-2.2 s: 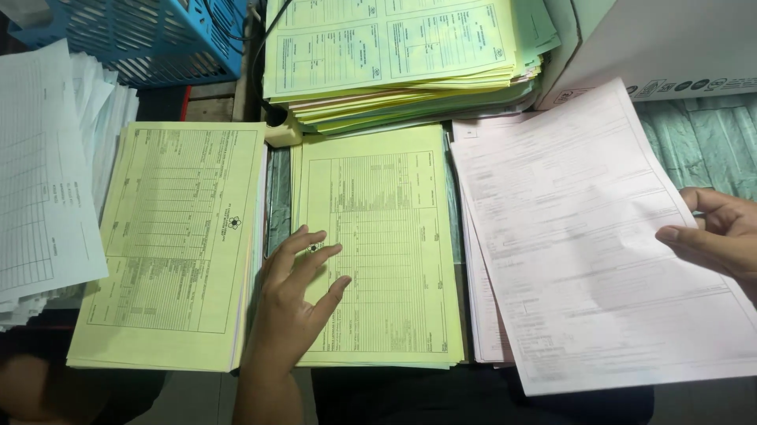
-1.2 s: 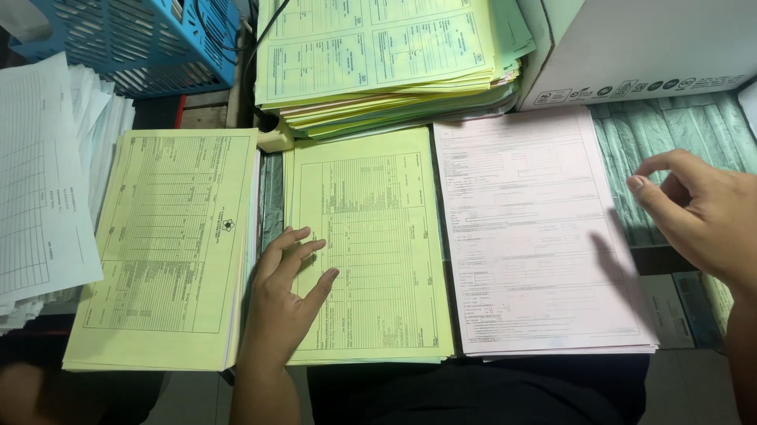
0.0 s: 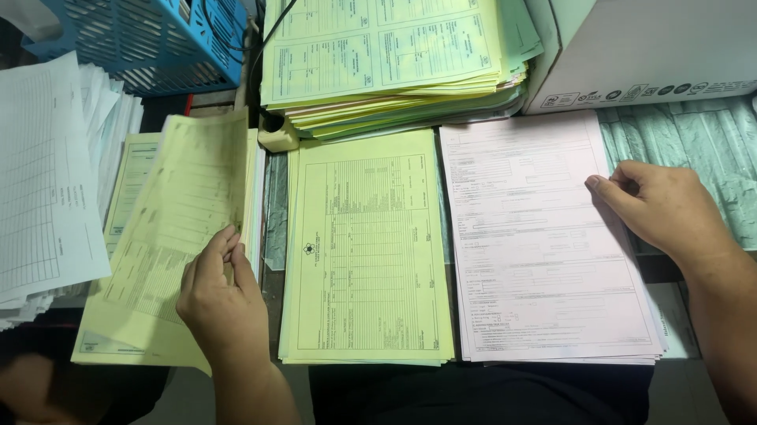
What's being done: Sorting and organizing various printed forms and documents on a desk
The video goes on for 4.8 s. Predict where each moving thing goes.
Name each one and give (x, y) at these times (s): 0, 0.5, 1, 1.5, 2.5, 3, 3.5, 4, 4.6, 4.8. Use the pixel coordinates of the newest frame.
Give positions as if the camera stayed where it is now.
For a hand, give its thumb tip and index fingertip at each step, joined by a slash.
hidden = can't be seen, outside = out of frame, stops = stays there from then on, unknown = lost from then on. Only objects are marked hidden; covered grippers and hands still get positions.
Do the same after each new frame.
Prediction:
yellow form with table and logo: (177, 236) (187, 232) (335, 252) (398, 255) (381, 250) (380, 247) (378, 249) (368, 257) (370, 254) (375, 259)
pink form with boxed sections: hidden (272, 179) (198, 229) stops
left hand: (234, 247)/(231, 232) (239, 249)/(225, 234) (306, 258)/(284, 265) (321, 287)/(333, 290) (328, 264)/(311, 239) (321, 259)/(310, 239) (323, 261)/(305, 232) (327, 278)/(302, 242) (326, 271)/(310, 244) (328, 274)/(314, 259)
right hand: (595, 178)/(617, 204) (596, 184)/(617, 205) (595, 185)/(617, 203) (596, 190)/(618, 206) (597, 195)/(615, 194) (601, 197)/(615, 195) (603, 203)/(618, 190) stops

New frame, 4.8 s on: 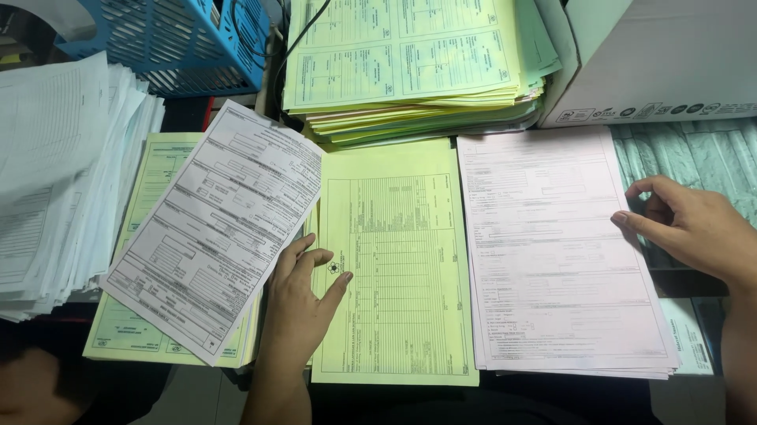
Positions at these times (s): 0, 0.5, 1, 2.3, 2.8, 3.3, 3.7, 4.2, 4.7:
yellow form with table and logo: (393, 262) (394, 258) (392, 258) (391, 254) (384, 249) stops
pink form with boxed sections: (216, 230) (218, 226) (241, 219) (618, 235) (576, 251) (564, 247) stops
left hand: (346, 275)/(332, 259) (337, 262)/(282, 212) (273, 271)/(261, 261) (407, 395)/(414, 310) (385, 374)/(398, 321) (375, 375)/(389, 334) (371, 375)/(370, 286) (369, 375)/(347, 273) (347, 368)/(354, 313)
right hand: (619, 217)/(631, 203) (621, 217)/(633, 200) (621, 217)/(632, 200) (683, 217)/(689, 177) (635, 236)/(644, 182) (618, 236)/(636, 173) (615, 229)/(623, 192) (614, 230)/(624, 193) (623, 228)/(629, 198)

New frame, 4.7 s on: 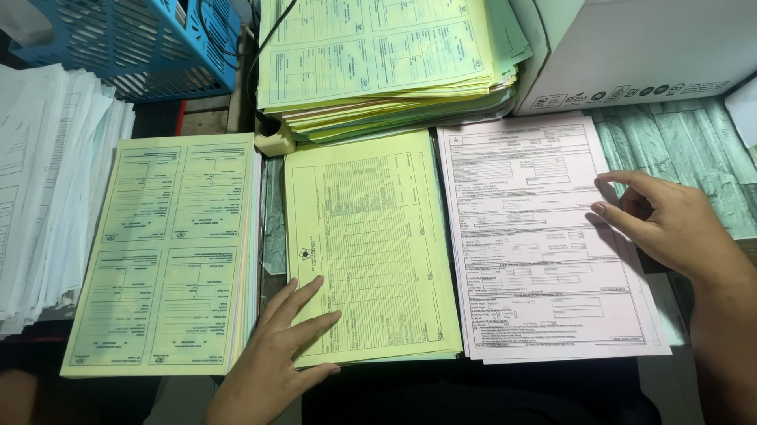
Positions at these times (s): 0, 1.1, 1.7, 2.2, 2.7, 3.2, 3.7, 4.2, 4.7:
yellow four-panel form: (163, 250) (163, 250) (162, 254) (158, 255) (276, 238) (364, 243) (354, 223) (348, 238) (377, 287)
left hand: (337, 368)/(341, 312) (255, 290)/(229, 270) (223, 292)/(210, 274) (222, 288)/(206, 271) (332, 327)/(337, 325) (310, 302)/(314, 286) (301, 277)/(290, 270) (276, 293)/(282, 283) (295, 275)/(295, 274)

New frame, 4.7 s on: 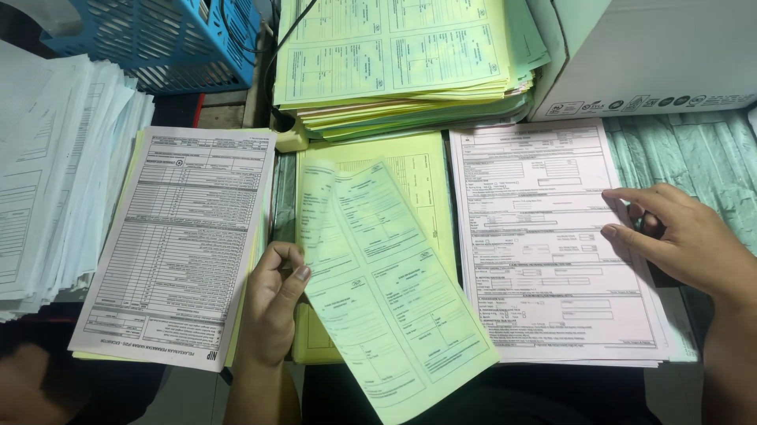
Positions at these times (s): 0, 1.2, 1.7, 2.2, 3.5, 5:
yellow four-panel form: (384, 283) (410, 235) (393, 247) (364, 249) (356, 234) (355, 237)
left hand: (305, 268)/(304, 266) (337, 294)/(324, 248) (318, 295)/(311, 242) (289, 297)/(292, 236) (262, 303)/(306, 244) (292, 303)/(308, 254)
right hand: (612, 227)/(607, 191) (496, 368)/(471, 305) (472, 367)/(445, 351) (427, 380)/(415, 358) (430, 334)/(409, 318) (413, 365)/(405, 323)

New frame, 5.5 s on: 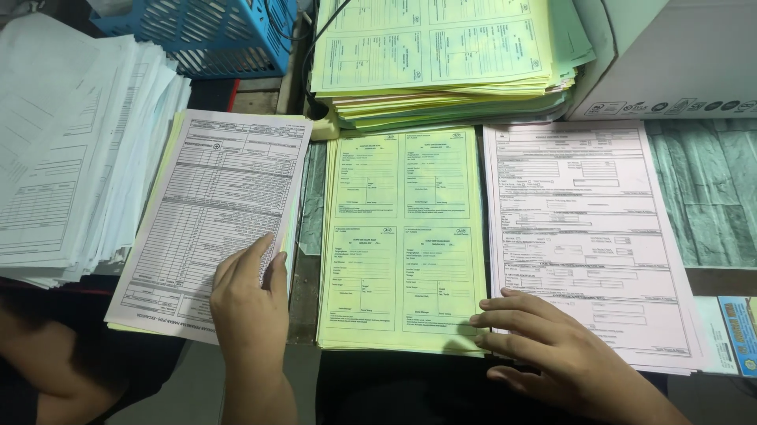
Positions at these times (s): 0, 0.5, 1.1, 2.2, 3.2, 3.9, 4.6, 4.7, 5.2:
pink checklist form: (215, 224) (217, 218) (364, 299) (420, 273) (584, 249) (593, 254) (603, 252) (600, 251) (584, 245)
left hand: (280, 258)/(269, 239) (276, 254)/(264, 245) (404, 329)/(403, 314) (382, 390)/(407, 375) (378, 282)/(378, 259) (364, 278)/(366, 259) (365, 278)/(368, 257) (365, 277)/(369, 257) (328, 263)/(324, 245)
right hand: (488, 372)/(472, 336) (509, 374)/(496, 340) (574, 319)/(535, 269) (602, 280)/(531, 246) (690, 368)/(668, 332) (699, 352)/(693, 317) (706, 355)/(698, 314) (704, 351)/(695, 309) (738, 331)/outside

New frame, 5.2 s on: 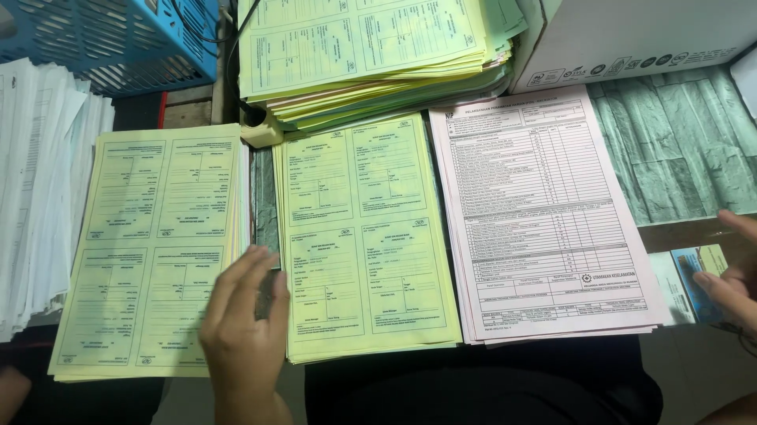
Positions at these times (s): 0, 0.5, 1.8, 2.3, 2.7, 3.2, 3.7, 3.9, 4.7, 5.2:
yellow four-panel form: (151, 248) (161, 250) (304, 214) (344, 220) (337, 221) (379, 230) (375, 234) (363, 217) (375, 230) (367, 231)
left hand: (279, 276)/(270, 258) (215, 268)/(211, 255) (352, 301)/(349, 323) (286, 278)/(303, 261) (273, 279)/(273, 275) (285, 276)/(263, 226) (311, 287)/(290, 236) (298, 286)/(279, 238) (286, 271)/(267, 229) (384, 357)/(384, 328)
right hand: (693, 277)/(710, 208) (649, 237)/(651, 190) (657, 227)/(656, 192) (658, 226)/(655, 192) (658, 224)/(657, 192) (659, 223)/(657, 193) (659, 223)/(656, 193) (659, 222)/(658, 192) (594, 277)/(583, 242) (607, 267)/(598, 238)

